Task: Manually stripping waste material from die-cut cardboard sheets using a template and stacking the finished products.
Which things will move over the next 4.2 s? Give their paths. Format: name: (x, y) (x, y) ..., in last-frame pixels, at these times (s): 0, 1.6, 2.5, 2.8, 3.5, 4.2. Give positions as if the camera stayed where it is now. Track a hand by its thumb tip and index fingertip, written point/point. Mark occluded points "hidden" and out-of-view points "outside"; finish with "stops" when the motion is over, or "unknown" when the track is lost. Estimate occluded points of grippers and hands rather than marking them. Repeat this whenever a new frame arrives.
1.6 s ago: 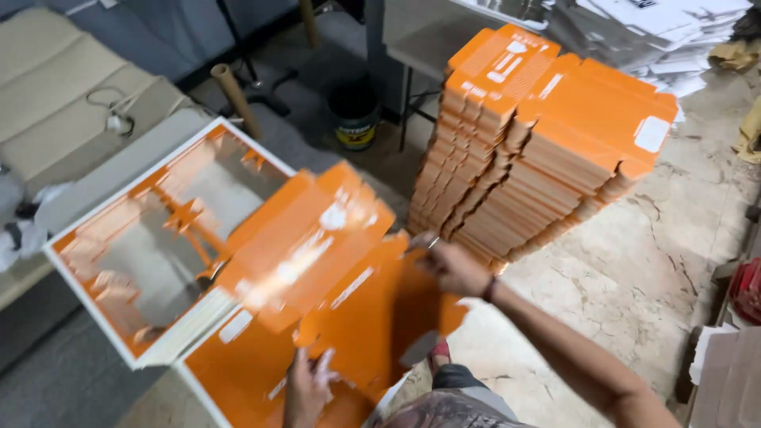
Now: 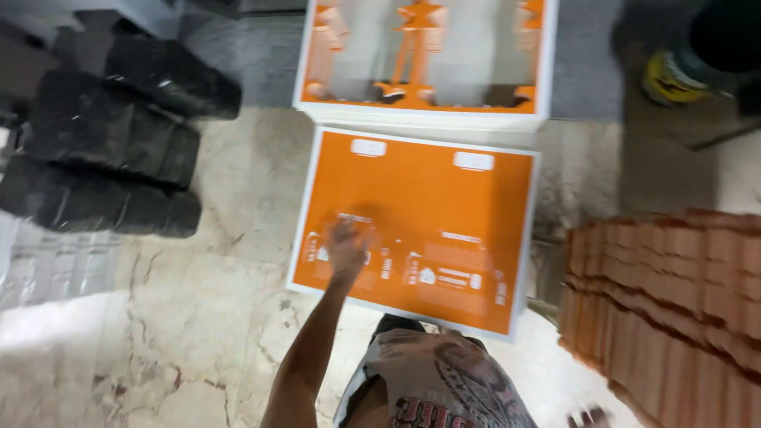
batch of orange printed cardboard sheets with white borders: (411, 231) (404, 218) (410, 229) (398, 231) (392, 237) (404, 230)
left hand: (365, 234)/(356, 219) (303, 264)/(298, 258) (336, 306)/(356, 318) (314, 286)/(314, 267) (324, 283)/(302, 273) (464, 330)/(484, 273)
right hand: (589, 387)/(583, 381) (505, 287)/(525, 294) (482, 311)/(480, 320) (472, 323)/(465, 318) (479, 328)/(476, 332) (473, 336)/(467, 353)

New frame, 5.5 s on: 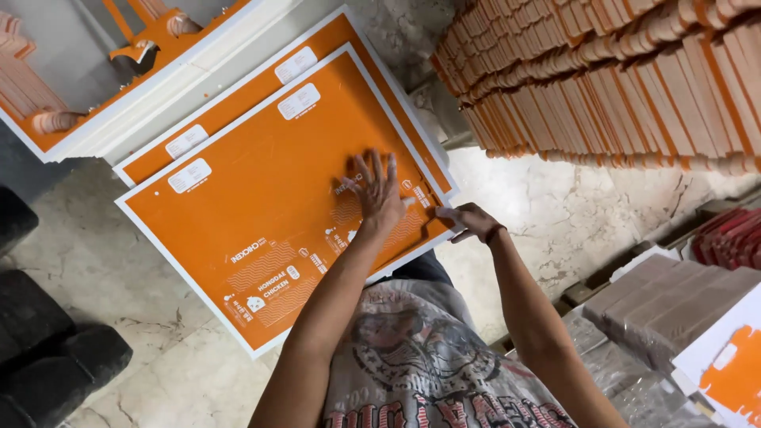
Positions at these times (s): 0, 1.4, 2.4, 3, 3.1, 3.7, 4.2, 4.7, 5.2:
batch of orange printed cardboard sheets with white borders: (293, 196) (287, 177) (291, 201) (280, 212) (287, 214) (290, 199) (305, 205) (300, 208) (297, 207)
left hand: (412, 200)/(394, 158) (381, 154)/(356, 113) (340, 251)/(341, 222) (328, 223)/(330, 193) (340, 233)/(337, 192) (303, 303)/(294, 250) (309, 299)/(301, 245) (309, 291)/(301, 246) (314, 256)/(314, 205)
right hand: (441, 210)/(444, 220) (418, 131)/(423, 167) (388, 256)/(378, 264) (347, 267)/(344, 290) (342, 264)/(339, 291) (319, 298)/(327, 309) (328, 297)/(338, 301) (341, 292)/(343, 298) (335, 278)/(334, 286)

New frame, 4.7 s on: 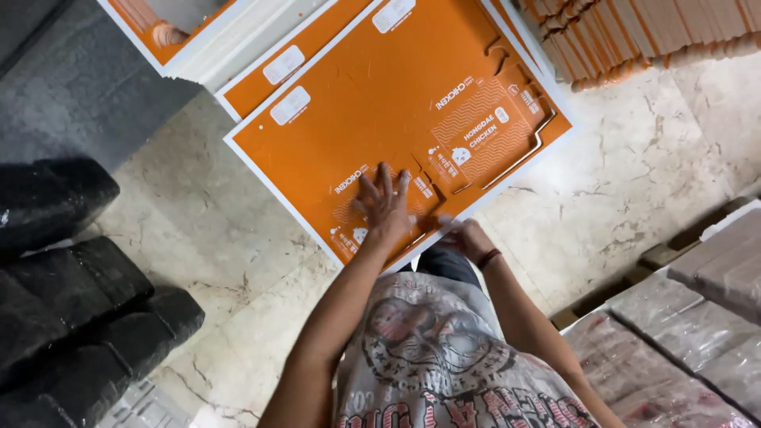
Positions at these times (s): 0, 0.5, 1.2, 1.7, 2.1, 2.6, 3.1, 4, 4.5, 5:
batch of orange printed cardboard sheets with white borders: (400, 126) (397, 124) (404, 125) (398, 137) (379, 139) (404, 117) (394, 118) (365, 136) (400, 123) (400, 128)
left hand: (409, 214)/(401, 165) (409, 182)/(411, 124) (369, 250)/(355, 192) (369, 242)/(357, 192) (322, 239)/(322, 236) (325, 227)/(335, 227) (297, 223)/(326, 228) (289, 223)/(295, 234) (301, 204)/(318, 211) (358, 264)/(359, 257)
right hand: (441, 215)/(439, 225) (442, 193)/(436, 207) (416, 231)/(417, 246) (359, 280)/(358, 258) (364, 265)/(369, 286) (338, 228)/(361, 227) (306, 207)/(342, 216) (308, 200)/(314, 197) (337, 198)/(351, 201) (434, 171)/(448, 167)

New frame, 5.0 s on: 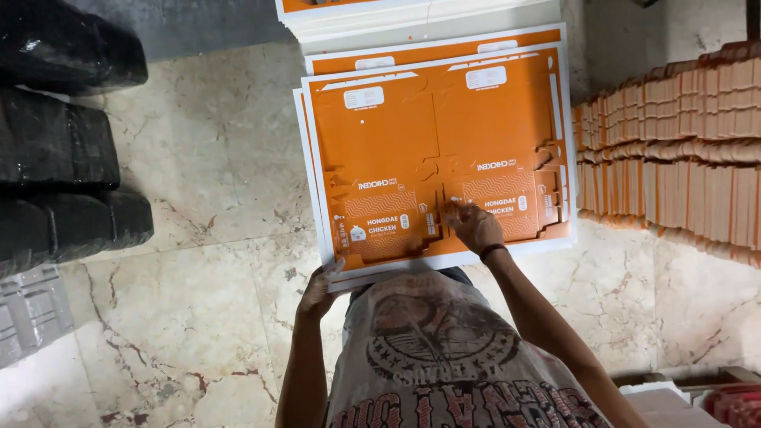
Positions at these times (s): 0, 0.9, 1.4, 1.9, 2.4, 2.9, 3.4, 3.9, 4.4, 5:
left hand: (344, 259)/(346, 254) (335, 258)/(320, 244) (306, 141)/(283, 118) (302, 90)/(304, 85) (298, 79)/(297, 64) (309, 96)/(307, 85) (402, 266)/(400, 231) (404, 286)/(426, 255) (415, 256)/(415, 255) (405, 244)/(405, 238)
right hand: (446, 217)/(457, 221) (437, 227)/(447, 217) (441, 226)/(447, 215) (440, 224)/(446, 216) (443, 225)/(447, 219) (443, 221)/(448, 217) (438, 222)/(448, 217) (433, 197)/(438, 219) (439, 195)/(446, 215) (437, 183)/(433, 204)

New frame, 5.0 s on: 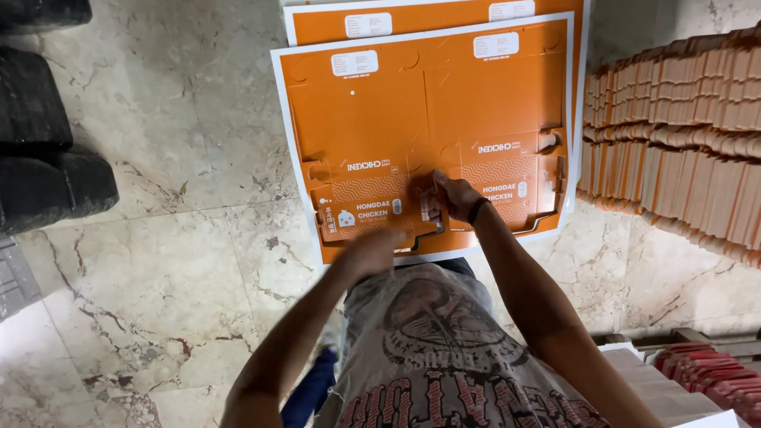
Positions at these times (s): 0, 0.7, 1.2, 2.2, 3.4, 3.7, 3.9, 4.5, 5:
left hand: (398, 238)/(397, 231) (407, 166)/(391, 109) (414, 161)/(390, 110) (444, 164)/(433, 187) (453, 197)/(438, 189) (371, 207)/(351, 184) (326, 212)/(296, 197) (316, 223)/(300, 209) (324, 151)/(311, 132)
right hand: (434, 172)/(428, 194) (447, 169)/(444, 189) (446, 166)/(438, 192) (450, 160)/(467, 184) (488, 162)/(495, 175) (556, 190)/(580, 172) (557, 181)/(571, 170) (561, 175)/(565, 167) (578, 193)/(604, 193)

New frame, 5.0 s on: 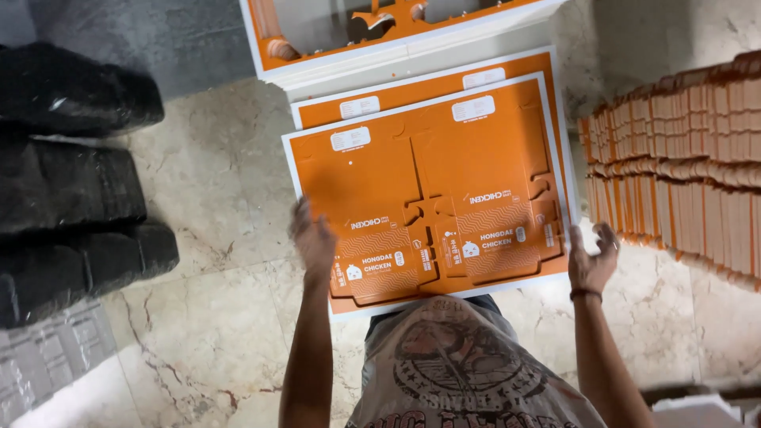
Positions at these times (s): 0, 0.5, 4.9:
batch of orange printed cardboard sheets with white borders: (426, 197) (424, 202) (482, 253)
left hand: (323, 214)/(311, 199) (422, 119)/(417, 101) (352, 316)/(335, 315)
right hand: (570, 230)/(601, 228) (467, 278)/(456, 275) outside

